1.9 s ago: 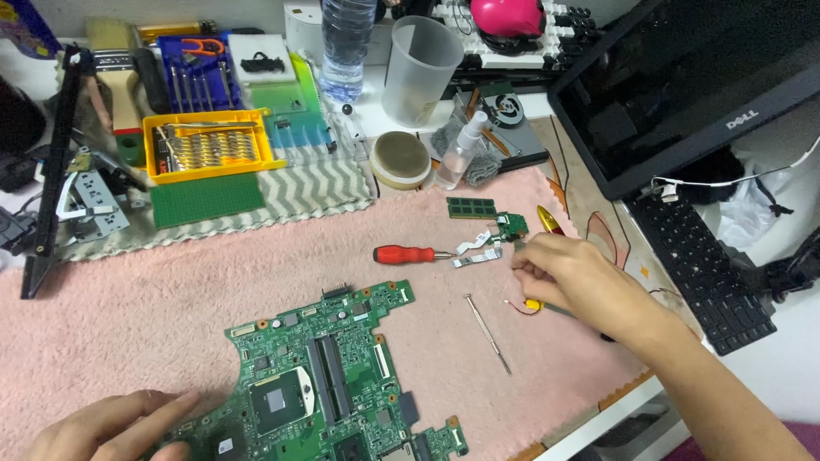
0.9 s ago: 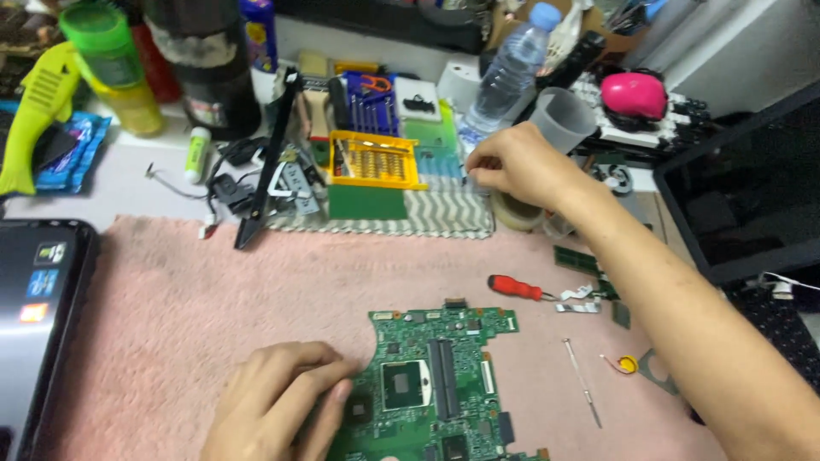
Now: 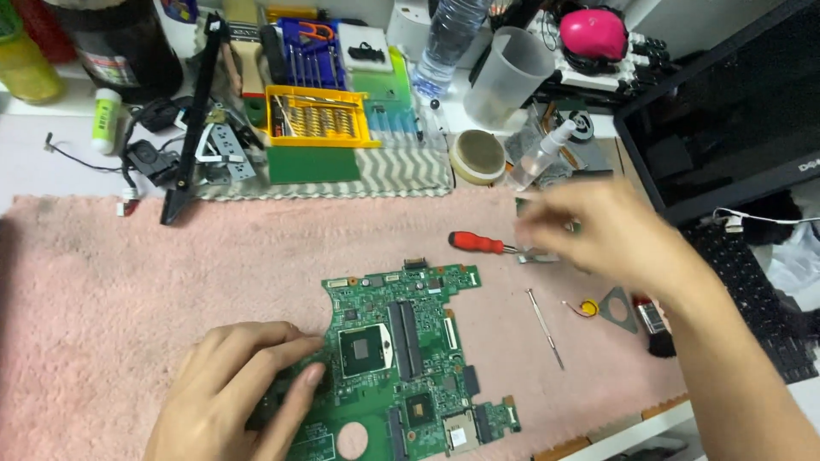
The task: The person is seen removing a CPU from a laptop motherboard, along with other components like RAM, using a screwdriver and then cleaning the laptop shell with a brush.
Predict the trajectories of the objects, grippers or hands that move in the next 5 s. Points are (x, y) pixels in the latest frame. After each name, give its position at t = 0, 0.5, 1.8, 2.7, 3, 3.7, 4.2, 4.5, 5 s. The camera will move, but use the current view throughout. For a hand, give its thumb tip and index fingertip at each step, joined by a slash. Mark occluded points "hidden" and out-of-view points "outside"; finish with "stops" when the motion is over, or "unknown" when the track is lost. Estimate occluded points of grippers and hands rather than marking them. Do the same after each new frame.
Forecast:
thin silver precision screwdriver: (545, 328) (536, 309) (415, 321) (388, 341) hidden hidden hidden (421, 324) (443, 313)
left hand: (317, 369)/(319, 346) (356, 397)/(338, 391) (354, 387)/(341, 381) (354, 387)/(343, 370) (388, 380)/(381, 326) (418, 330)/(397, 366) (425, 340)/(404, 337) (391, 387)/(370, 311) (384, 364)/(367, 324)
right hand: (523, 240)/(518, 236) (538, 319)/(523, 284) (397, 340)/(404, 314) (399, 351)/(399, 348) (400, 330)/(396, 311) (400, 339)/(395, 322) (403, 347)/(394, 323) (412, 339)/(411, 295) (422, 327)/(416, 315)

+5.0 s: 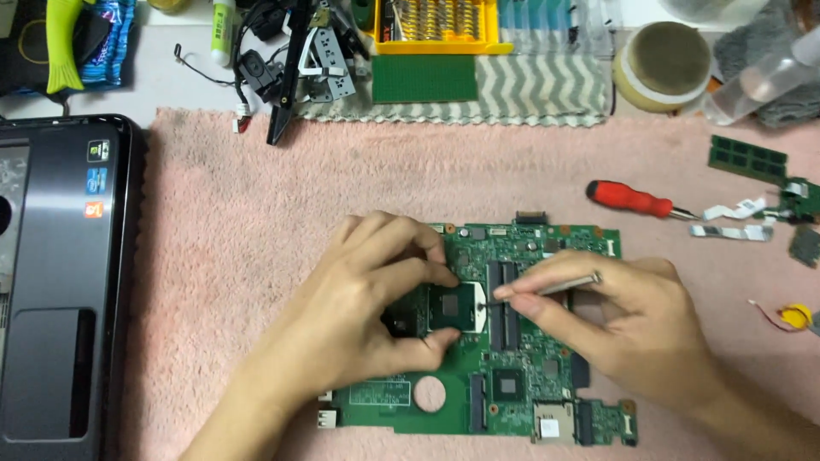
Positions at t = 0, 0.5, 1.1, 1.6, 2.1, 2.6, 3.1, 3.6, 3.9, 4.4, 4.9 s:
thin silver precision screwdriver: (548, 289) (558, 289) (598, 302) hidden hidden hidden hidden hidden hidden (776, 217) outside
square CPU chip: (450, 306) (451, 306) (432, 238) (456, 218) (500, 75) stops
green RAM stick: (747, 159) (747, 159) (747, 159) (747, 159) (747, 159) (746, 155) (734, 139) (416, 79) stops
left hand: (460, 339)/(448, 289) (468, 327)/(451, 280) (385, 230)/(438, 205) (400, 260)/(432, 215) (393, 257)/(409, 214) (392, 244)/(416, 242) (392, 238)/(403, 226) (373, 251)/(395, 228) (377, 257)/(396, 231) (389, 256)/(405, 226) (352, 213)/(371, 206)
right hand: (515, 305)/(510, 289) (529, 296)/(525, 290) (517, 299)/(522, 240) (455, 259)/(453, 228) (499, 95)/(495, 53) (765, 179)/(753, 153) (754, 164)/(763, 137) (429, 101)/(416, 81) (462, 106)/(446, 93) (753, 213)/(743, 200) outside

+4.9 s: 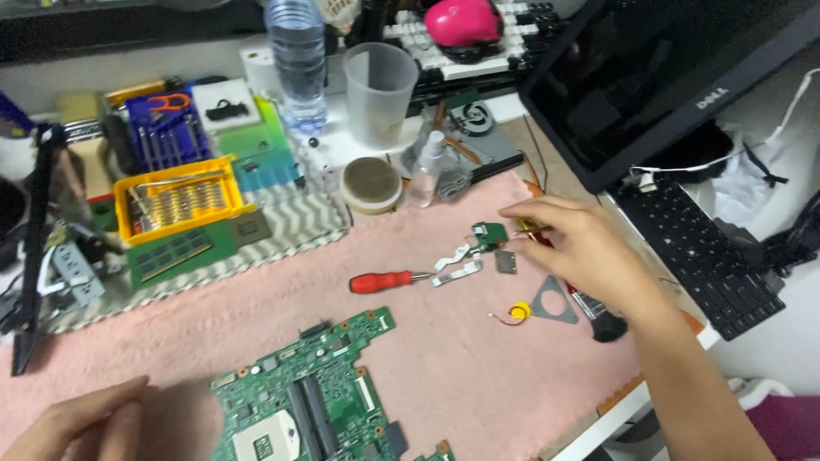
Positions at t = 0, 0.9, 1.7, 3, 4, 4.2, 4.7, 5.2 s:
thin silver precision screwdriver: (532, 232) (415, 359) (363, 371) (363, 399) (359, 414) stops
small green daughterboard: (489, 234) (391, 325) (361, 344) (346, 351) (343, 358) (341, 361) (341, 365) (342, 369)
bent white ribbon cable: (452, 257) (359, 333) (301, 360) (286, 369) (303, 316) (308, 316) (305, 316) (313, 320)
left hand: (131, 405)/(151, 389) (330, 381)/(337, 340) (284, 381)/(276, 337) (296, 385)/(289, 337) (294, 372)/(285, 335) (293, 370)/(293, 336) (296, 372)/(292, 340) (307, 377)/(300, 344)
right hand: (508, 245)/(499, 215) (386, 372)/(352, 330) (331, 394)/(301, 350) (326, 397)/(290, 368) (298, 421)/(308, 382) (298, 424)/(299, 379) (298, 425)/(301, 385) (302, 420)/(336, 402)

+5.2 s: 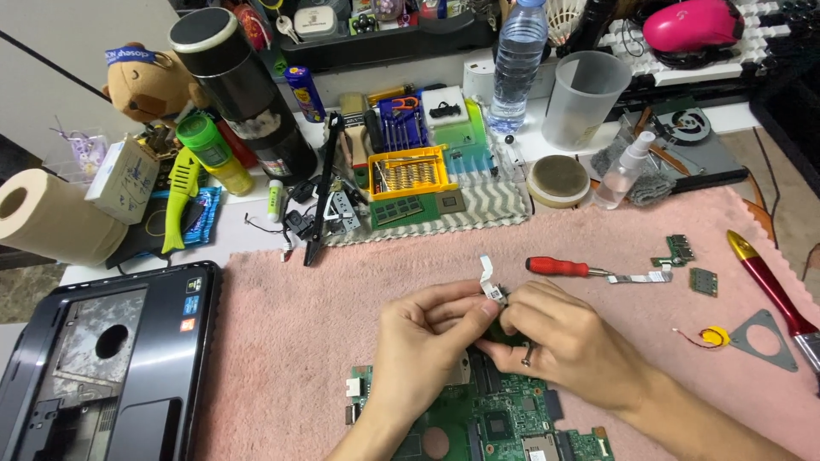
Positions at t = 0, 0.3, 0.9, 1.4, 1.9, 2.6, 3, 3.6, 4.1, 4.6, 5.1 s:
thin silver precision screwdriver: (529, 352) (528, 346) (534, 324) (529, 204) (490, 177) (486, 176) (481, 187) (422, 229) (409, 203) (397, 181) (755, 245)
small green daughterboard: (504, 330) (502, 319) (499, 291) (497, 199) (481, 194) (477, 198) (475, 196) hidden hidden hidden (476, 198)
bent white ribbon cable: (489, 280) (475, 278) (442, 266) (401, 256) (385, 243) (393, 240) (398, 241) (404, 254) (336, 214) (319, 206) (319, 206)
left hand: (493, 311)/(486, 288) (482, 304)/(473, 281) (446, 278)/(431, 265) (405, 262)/(395, 238) (390, 252)/(378, 232) (396, 251)/(375, 230) (400, 254)/(372, 233) (408, 281)/(381, 241) (303, 234)/(290, 212) (272, 226)/(258, 214) (393, 252)/(399, 252)
right hand: (482, 343)/(514, 337) (482, 341)/(517, 324) (484, 311)/(494, 278) (498, 200)/(489, 198) (472, 185)/(471, 178) (471, 182)/(468, 169) (476, 198)/(469, 184) (416, 246)/(407, 247) (335, 198)/(355, 215) (379, 189)/(387, 195) (719, 244)/(708, 237)

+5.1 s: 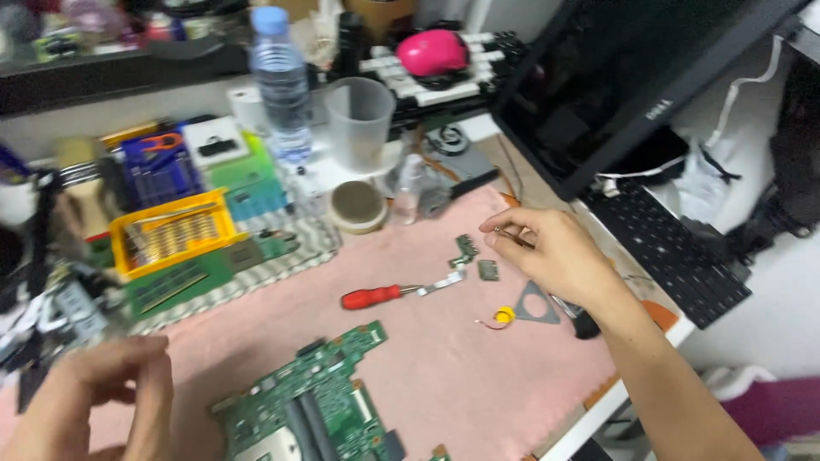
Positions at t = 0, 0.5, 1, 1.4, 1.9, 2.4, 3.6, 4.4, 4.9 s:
thin silver precision screwdriver: (512, 236) (491, 261) (458, 298) (288, 357) (344, 323) (344, 334) (336, 322) (265, 331) (219, 337)
small green USB port board: (465, 250) (470, 249) (426, 297) (264, 364) (237, 366) (248, 364) (250, 365) outside (185, 361)
long white ribbon cable: (439, 283) (439, 283) (406, 349) (307, 427) (317, 379) (322, 380) (308, 380) (41, 306) (33, 313)
left hand: (161, 355)/(169, 352) (226, 359)/(244, 356) (276, 395)/(287, 366) (259, 420)/(256, 372) (247, 384)/(241, 356) (255, 383)/(260, 339) (257, 389)/(261, 339) (1, 398)/outside (190, 394)/(159, 325)
right hand: (491, 241)/(483, 235) (479, 261)/(456, 236) (446, 317)/(418, 278) (271, 392)/(216, 356) (352, 299)/(330, 334) (333, 342)/(326, 347) (332, 320)/(316, 352) (32, 275)/(60, 289) (175, 382)/(167, 356)

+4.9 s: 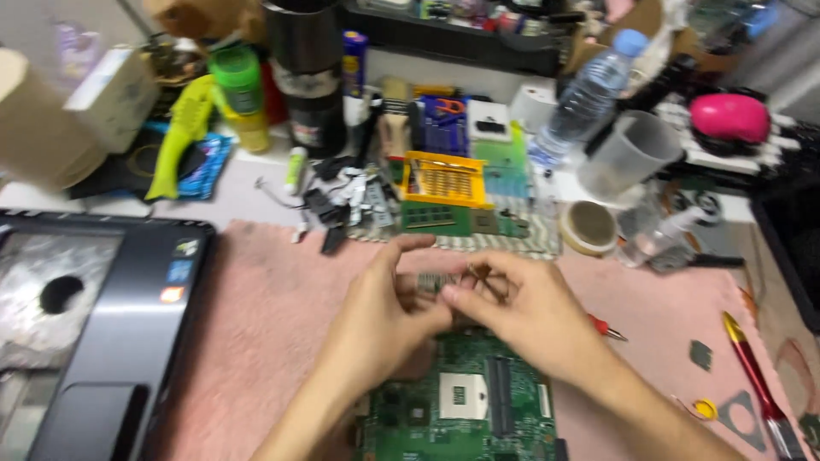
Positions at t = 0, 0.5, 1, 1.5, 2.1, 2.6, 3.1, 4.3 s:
thin silver precision screwdriver: (487, 280) (610, 233) (561, 225) (503, 239) (497, 249) (496, 247) (520, 245) (510, 259)
small green USB port board: (436, 283) (565, 237) (523, 225) (477, 253) (477, 264) (472, 262) (496, 258) (484, 273)
left hand: (446, 310)/(439, 247) (471, 315)/(473, 284) (448, 294)/(451, 276) (438, 289)/(440, 263) (442, 291)/(425, 255) (434, 288)/(417, 251) (430, 290)/(416, 256) (464, 281)/(435, 229)
right hand: (447, 295)/(438, 273) (576, 241)/(572, 228) (533, 226)/(517, 219) (484, 240)/(466, 237) (487, 253)/(473, 251) (486, 251)/(471, 244) (508, 249)/(492, 240) (489, 263)/(478, 269)

